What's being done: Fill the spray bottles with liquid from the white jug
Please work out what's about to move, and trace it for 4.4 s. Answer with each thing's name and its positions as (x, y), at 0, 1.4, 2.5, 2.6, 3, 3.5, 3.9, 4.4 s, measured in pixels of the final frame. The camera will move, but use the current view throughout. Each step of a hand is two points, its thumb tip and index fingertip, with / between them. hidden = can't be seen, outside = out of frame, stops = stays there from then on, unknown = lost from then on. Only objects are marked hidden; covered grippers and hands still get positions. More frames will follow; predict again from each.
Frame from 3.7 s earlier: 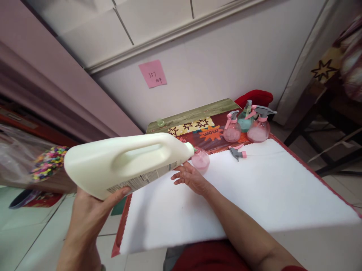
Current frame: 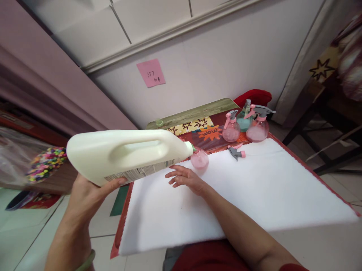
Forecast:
white jug with green spout: (127, 157) (128, 152) (128, 150) (128, 150) (128, 149) stops
left hand: (125, 178)/(115, 160) (126, 172)/(119, 154) (125, 170)/(118, 153) (125, 169)/(119, 153) (125, 169)/(119, 152) stops

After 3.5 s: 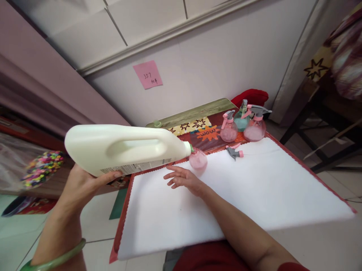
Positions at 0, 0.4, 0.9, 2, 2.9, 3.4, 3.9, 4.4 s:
white jug with green spout: (125, 151) (125, 150) (126, 149) (125, 148) (126, 145) (126, 144) (126, 142) (127, 141)

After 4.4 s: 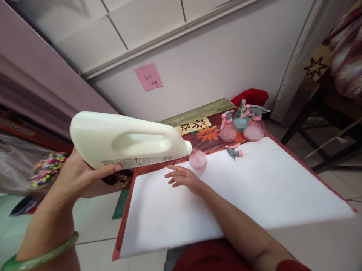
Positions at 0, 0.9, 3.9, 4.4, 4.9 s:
white jug with green spout: (128, 142) hidden hidden hidden (126, 160)

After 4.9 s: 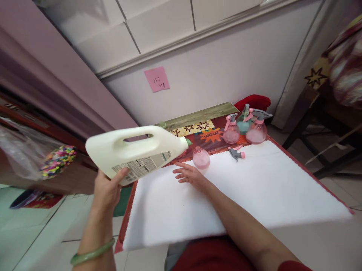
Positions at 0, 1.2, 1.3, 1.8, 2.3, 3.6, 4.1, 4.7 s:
white jug with green spout: (136, 154) (154, 169) (155, 169) (178, 173) (157, 171) (165, 167) (138, 165) (141, 167)
grey and pink trigger spray head: (236, 154) (234, 155) (234, 153) (293, 44) (246, 104) (192, 156) (192, 155) (231, 127)
left hand: (128, 166)/(119, 158) (150, 190)/(161, 178) (151, 190)/(160, 178) (164, 190)/(165, 180) (151, 191)/(161, 181) (154, 198)/(141, 183) (139, 182)/(137, 181) (156, 185)/(140, 186)
right hand: (181, 171)/(176, 164) (240, 159)/(238, 156) (241, 159)/(240, 155) (289, 54)/(271, 62) (238, 112)/(237, 111) (174, 169)/(184, 156) (183, 164)/(187, 161) (223, 135)/(221, 129)

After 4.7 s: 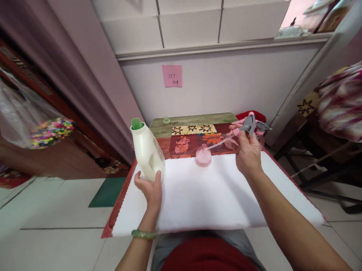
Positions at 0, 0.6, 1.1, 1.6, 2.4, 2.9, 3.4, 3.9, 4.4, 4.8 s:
round pink spray bottle: (203, 156) (203, 156) (203, 156) (212, 173) (213, 177) (213, 179) (215, 188) (218, 178) (220, 180) (216, 180)
grey and pink trigger spray head: (248, 125) (211, 125) (215, 126) (230, 123) (234, 137) (237, 139) (242, 142) (250, 138) (255, 136) (237, 150)
left hand: (160, 172)/(143, 171) (212, 166)/(195, 151) (210, 165)/(199, 151) (197, 166)/(215, 166) (198, 166)/(221, 171) (208, 180)/(202, 168) (220, 234)/(183, 187) (201, 175)/(214, 172) (230, 197)/(201, 172) (222, 192)/(215, 166)
right hand: (240, 131)/(236, 127) (207, 133)/(206, 130) (214, 131)/(210, 131) (229, 132)/(222, 131) (231, 143)/(220, 143) (236, 145)/(223, 148) (240, 146)/(229, 152) (245, 150)/(231, 150) (251, 145)/(236, 149) (227, 161)/(217, 163)

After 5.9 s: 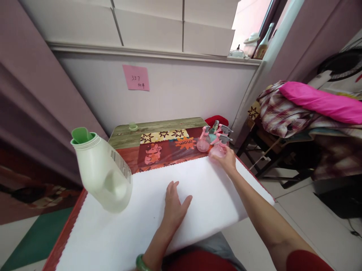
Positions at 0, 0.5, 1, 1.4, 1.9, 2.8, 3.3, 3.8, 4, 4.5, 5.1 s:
white jug with green spout: (104, 172) (104, 172) (104, 172) (104, 172) (104, 172) (107, 172) (157, 146) (156, 146) (156, 146) (160, 153) (163, 153)
left hand: (187, 195)/(178, 183) (186, 194)/(180, 183) (182, 188)/(181, 176) (165, 164)/(163, 136) (169, 165)/(163, 140) (117, 184)/(117, 179) (178, 148)/(176, 144) unknown
right hand: (212, 155)/(221, 147) (213, 156)/(226, 145) (193, 177)/(192, 167) (188, 155)/(188, 130) (183, 160)/(182, 144) (194, 186)/(201, 193) (194, 185)/(200, 191) (193, 185)/(200, 192) (193, 185)/(199, 192) (187, 170)/(190, 155) (180, 157)/(181, 155)

